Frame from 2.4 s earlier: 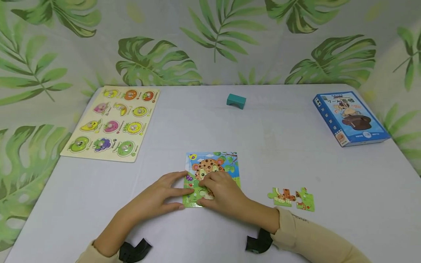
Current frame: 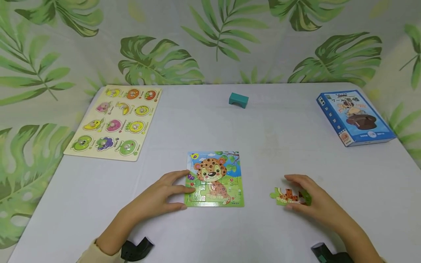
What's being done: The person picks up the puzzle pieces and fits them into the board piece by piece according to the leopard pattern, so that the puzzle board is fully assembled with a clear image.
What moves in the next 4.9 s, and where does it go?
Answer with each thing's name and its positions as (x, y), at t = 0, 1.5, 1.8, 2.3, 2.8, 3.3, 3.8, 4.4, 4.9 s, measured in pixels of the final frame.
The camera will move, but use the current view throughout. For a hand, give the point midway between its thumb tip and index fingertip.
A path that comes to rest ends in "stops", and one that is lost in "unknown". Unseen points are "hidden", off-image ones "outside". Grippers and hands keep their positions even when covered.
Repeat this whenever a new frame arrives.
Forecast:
orange leopard-body jigsaw piece: (287, 197) (254, 190) (226, 191) (216, 192) stops
right hand: (286, 190) (254, 189) (228, 190) (215, 193) (215, 193) (216, 192) (217, 192) (225, 189) (287, 180)

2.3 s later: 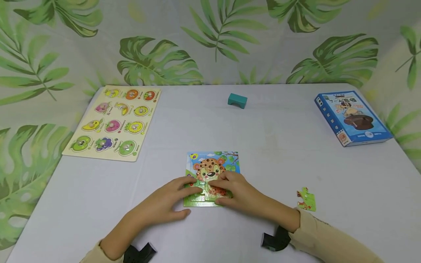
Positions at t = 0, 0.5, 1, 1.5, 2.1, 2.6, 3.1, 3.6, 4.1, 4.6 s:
green jigsaw piece with orange patches: (307, 200) (307, 200) (307, 200) (307, 200) (307, 200) (307, 200) (307, 200) (307, 200) (307, 201) (286, 192)
right hand: (214, 193) (215, 193) (215, 192) (216, 191) (224, 188) (286, 179) (313, 188) (308, 196) (306, 198) (286, 191)

